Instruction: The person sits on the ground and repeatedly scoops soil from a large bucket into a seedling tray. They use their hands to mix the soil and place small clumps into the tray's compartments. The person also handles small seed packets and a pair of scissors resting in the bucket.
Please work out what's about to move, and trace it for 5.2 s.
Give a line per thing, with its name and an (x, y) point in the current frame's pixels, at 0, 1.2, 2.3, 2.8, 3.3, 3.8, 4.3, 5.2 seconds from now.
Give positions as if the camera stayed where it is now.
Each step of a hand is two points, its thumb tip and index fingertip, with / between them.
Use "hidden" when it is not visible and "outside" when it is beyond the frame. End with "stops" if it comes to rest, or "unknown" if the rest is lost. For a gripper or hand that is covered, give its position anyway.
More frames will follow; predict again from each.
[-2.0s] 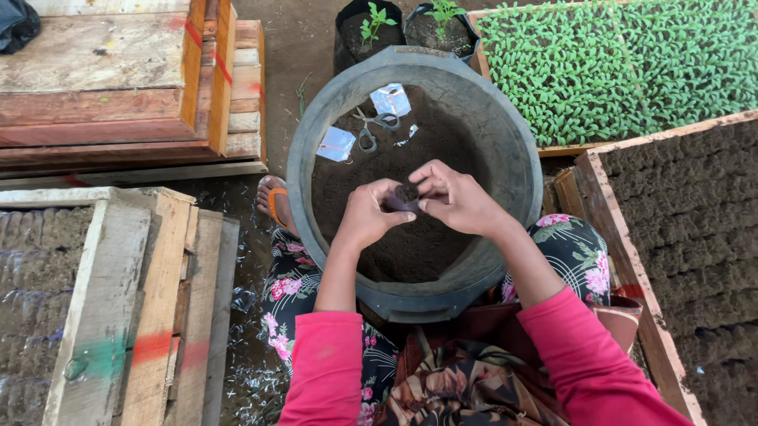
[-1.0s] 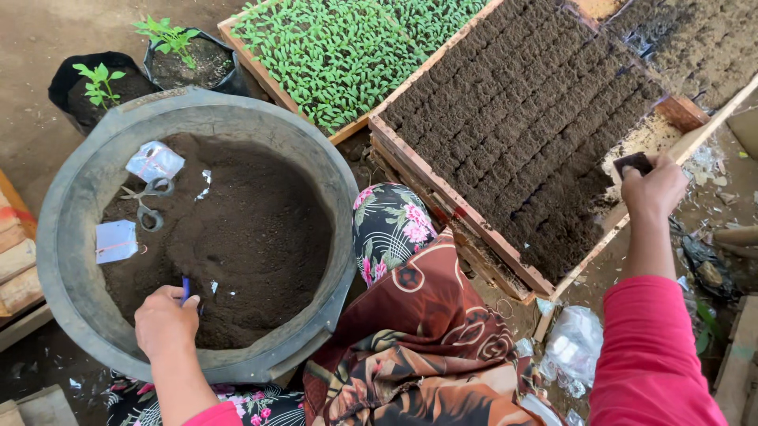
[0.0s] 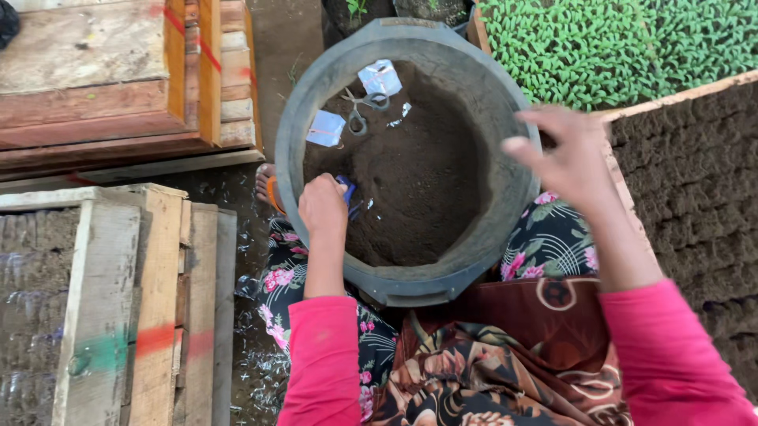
small plastic seedling bag: (345, 187) (379, 174) (376, 179) (380, 179) (384, 177) (420, 180) outside hidden
left hand: (339, 188)/(336, 192) (376, 181)/(378, 174) (381, 190)/(375, 177) (377, 185)/(376, 169) (392, 197)/(386, 168) (418, 198)/(404, 142) (355, 200)/(341, 180) (341, 187)/(340, 183)
right hand: (506, 143)/(516, 121) (417, 145)/(423, 144) (399, 109)/(380, 116) (398, 187)/(391, 182) (408, 172)/(403, 175) (419, 192)/(415, 167) outside unknown

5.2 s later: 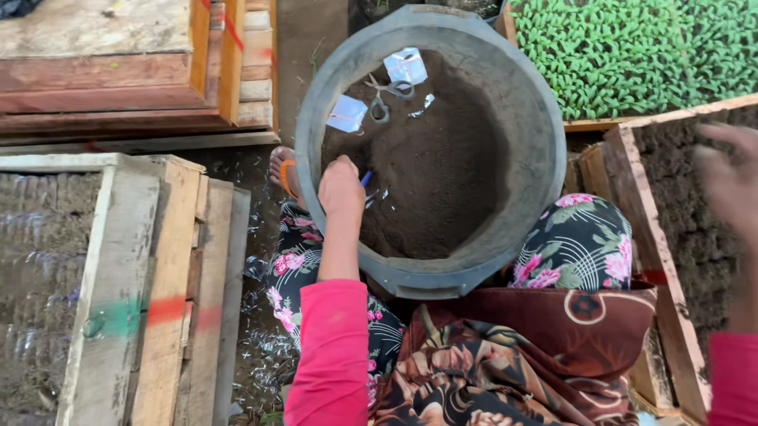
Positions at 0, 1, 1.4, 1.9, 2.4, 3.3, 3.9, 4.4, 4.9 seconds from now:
small plastic seedling bag: (365, 180) (396, 161) (387, 164) (382, 162) (392, 164) (394, 173) (396, 162) (389, 162) (406, 161)
left hand: (352, 178)/(351, 174) (389, 154)/(391, 157) (380, 165)/(372, 163) (380, 163)/(382, 150) (395, 182)/(391, 169) (392, 179)/(396, 163) (414, 176)/(408, 163) (394, 173)/(400, 157) (406, 175)/(408, 158)

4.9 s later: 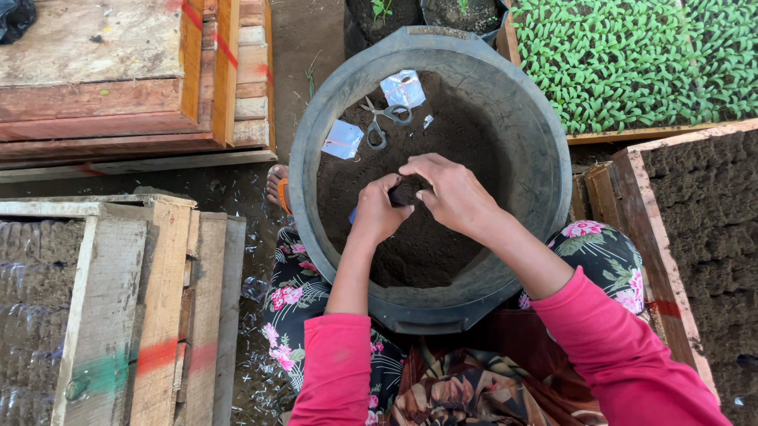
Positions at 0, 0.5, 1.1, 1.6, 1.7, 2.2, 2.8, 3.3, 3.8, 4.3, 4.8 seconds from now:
small plastic seedling bag: (405, 192) (442, 192) outside outside hidden hidden hidden hidden hidden hidden hidden
small plastic seedling bag: (353, 215) (354, 208) (354, 201) (355, 201) (352, 204) (364, 198) (385, 185) (396, 188) (384, 186) (382, 190) (391, 199)
left hand: (405, 205)/(408, 186) (438, 209)/(433, 164) (356, 209)/(348, 193) (352, 208)/(349, 201) (349, 208)/(348, 200) (359, 207)/(358, 206) (387, 184)/(371, 194) (386, 191)/(386, 187) (379, 191)/(383, 182) (384, 201)/(380, 185) (391, 200)/(386, 185)
right hand: (420, 196)/(402, 174) (450, 203)/(448, 179) outside outside outside (476, 165)/(462, 151) (392, 198)/(390, 182) (455, 158)/(469, 146) (420, 163)/(422, 164) (419, 137)/(404, 145) (413, 124)/(397, 134)

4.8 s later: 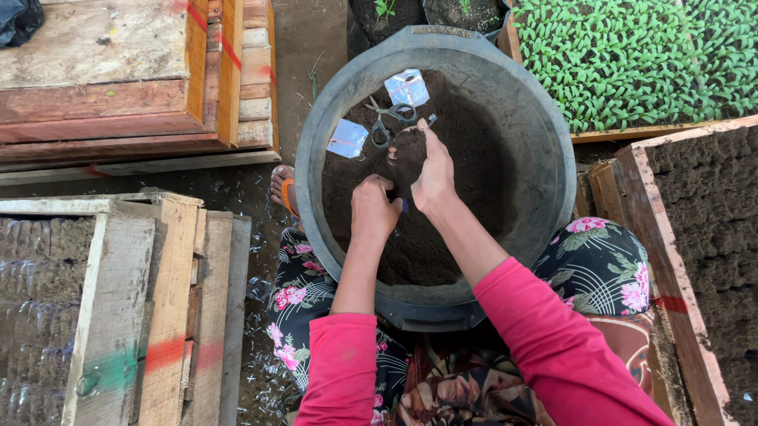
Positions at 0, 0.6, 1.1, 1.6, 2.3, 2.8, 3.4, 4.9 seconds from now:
small plastic seedling bag: (397, 199) (397, 193) (396, 183) (395, 187) (396, 190) (413, 195) outside hidden
small plastic seedling bag: hidden hidden hidden hidden hidden (360, 217) hidden (360, 195)
left hand: (397, 199)/(392, 185) (393, 197)/(398, 179) (408, 197)/(407, 185) (406, 194)/(407, 172) (405, 198)/(403, 186) (422, 207)/(415, 147) (395, 198)/(392, 177) (358, 203)/(355, 192)
right hand: (419, 124)/(404, 133) (408, 205)/(402, 194) (413, 171)/(413, 162) (408, 220)/(405, 201) (427, 191)/(410, 176) (422, 212)/(406, 182) outside (638, 156)/(629, 133)

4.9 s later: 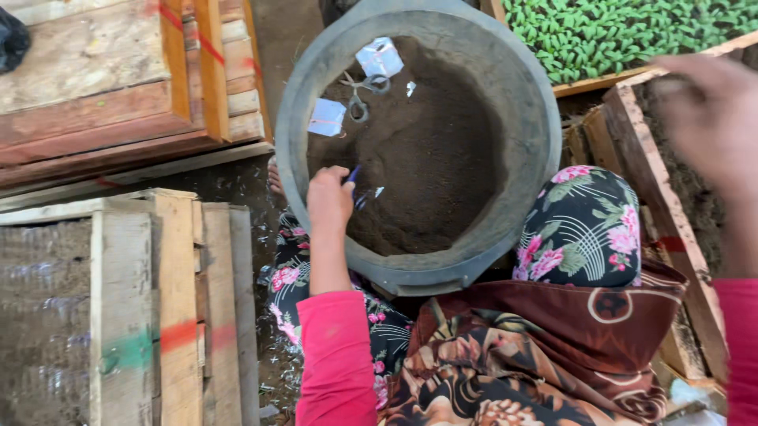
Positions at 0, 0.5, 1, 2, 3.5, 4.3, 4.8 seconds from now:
small plastic seedling bag: (352, 175) (350, 178) (380, 168) (371, 167) (379, 162) (384, 156) (375, 159)
left hand: (351, 183)/(346, 172) (345, 176)/(341, 177) (384, 163)/(379, 167) (365, 171)/(367, 157) (380, 173)/(377, 147) (409, 166)/(402, 156) (403, 161)/(398, 151)
right hand: (622, 95)/(608, 72) (421, 163)/(417, 150) (387, 185)/(387, 171) (408, 136)/(405, 143) (403, 164)/(395, 163) (412, 150)/(405, 137) (414, 236)/(408, 214)

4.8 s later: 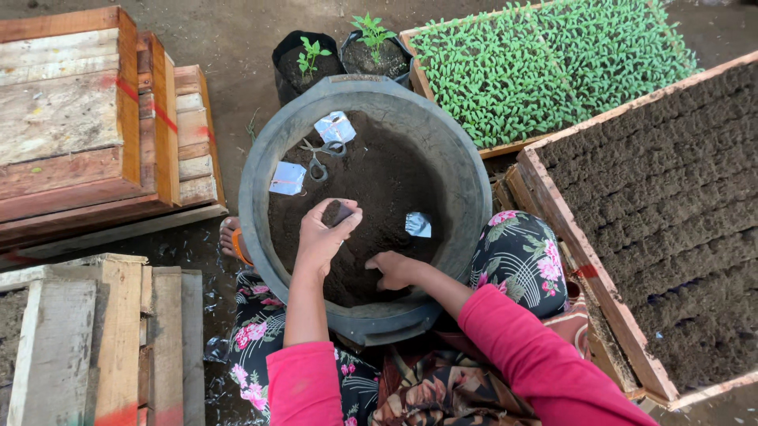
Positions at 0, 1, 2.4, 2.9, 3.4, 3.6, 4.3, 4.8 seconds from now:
small plastic seedling bag: (336, 214) (353, 219) outside hidden hidden hidden hidden hidden
clear shiny plastic seedling bag: (418, 225) (418, 225) (418, 225) (418, 225) (418, 225) (418, 225) (403, 204) (387, 181)
left hand: (362, 215)/(356, 207) (368, 229)/(363, 211) (330, 222)/(331, 216) (334, 222)/(333, 221) (339, 212)/(344, 200) (344, 213)/(346, 200) (363, 223)/(361, 208) (367, 199)/(364, 192)
right hand: (374, 287)/(366, 267) (374, 217)/(359, 214) outside outside (432, 197)/(430, 196) (415, 212)/(413, 211) (420, 229)/(409, 219) (382, 179)/(384, 180)

